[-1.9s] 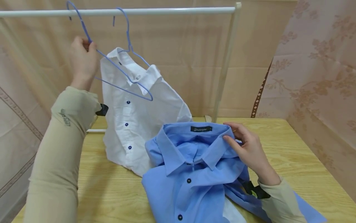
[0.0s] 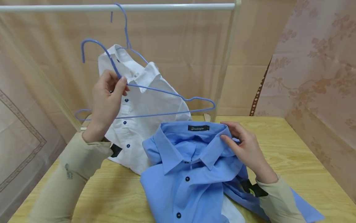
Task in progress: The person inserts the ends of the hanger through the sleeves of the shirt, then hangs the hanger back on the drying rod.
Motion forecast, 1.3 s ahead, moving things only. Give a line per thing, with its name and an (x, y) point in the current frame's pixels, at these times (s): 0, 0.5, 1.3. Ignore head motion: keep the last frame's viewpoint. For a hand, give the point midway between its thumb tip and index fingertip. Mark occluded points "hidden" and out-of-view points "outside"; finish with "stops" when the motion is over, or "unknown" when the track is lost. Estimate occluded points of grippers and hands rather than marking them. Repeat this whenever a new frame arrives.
blue wire hanger: (132, 86) (135, 89) (132, 72)
left hand: (125, 80) (128, 83) (125, 72)

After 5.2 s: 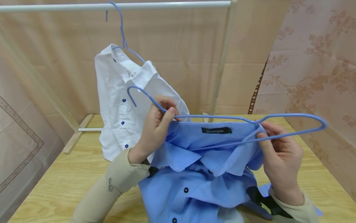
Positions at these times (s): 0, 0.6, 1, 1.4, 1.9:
blue wire hanger: (182, 116) (179, 123) (178, 121) (183, 118) (187, 107)
blue button-up shirt: (191, 186) (191, 188) (192, 187) (194, 188) (198, 176)
left hand: (174, 108) (170, 111) (168, 110) (172, 106) (175, 91)

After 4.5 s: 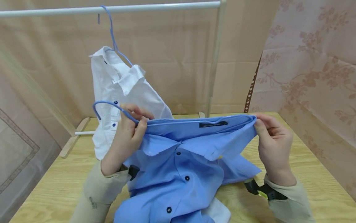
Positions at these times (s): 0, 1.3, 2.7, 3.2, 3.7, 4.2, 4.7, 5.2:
blue wire hanger: (156, 122) (172, 133) (182, 133) (191, 124) (201, 115) (195, 102) (191, 113) (194, 112)
blue button-up shirt: (185, 177) (183, 177) (183, 177) (188, 178) (190, 179) (192, 173) (190, 174) (189, 174)
left hand: (141, 116) (167, 120) (181, 129) (169, 122) (165, 128) (160, 121) (157, 126) (161, 123)
right hand: (253, 116) (231, 127) (215, 139) (232, 133) (242, 124) (239, 108) (231, 123) (227, 126)

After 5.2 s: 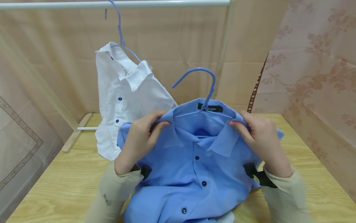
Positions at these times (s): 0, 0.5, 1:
blue wire hanger: (204, 111) (211, 111) (232, 102)
left hand: (169, 121) (161, 123) (142, 114)
right hand: (236, 126) (240, 126) (257, 119)

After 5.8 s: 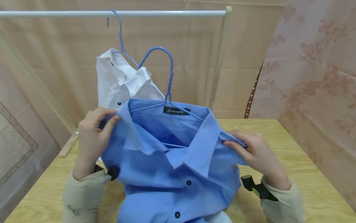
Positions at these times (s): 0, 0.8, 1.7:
blue wire hanger: (167, 103) (135, 81) (117, 48)
blue button-up shirt: (179, 175) (156, 166) (135, 147)
left hand: (120, 115) (90, 90) (77, 53)
right hand: (224, 142) (198, 125) (166, 104)

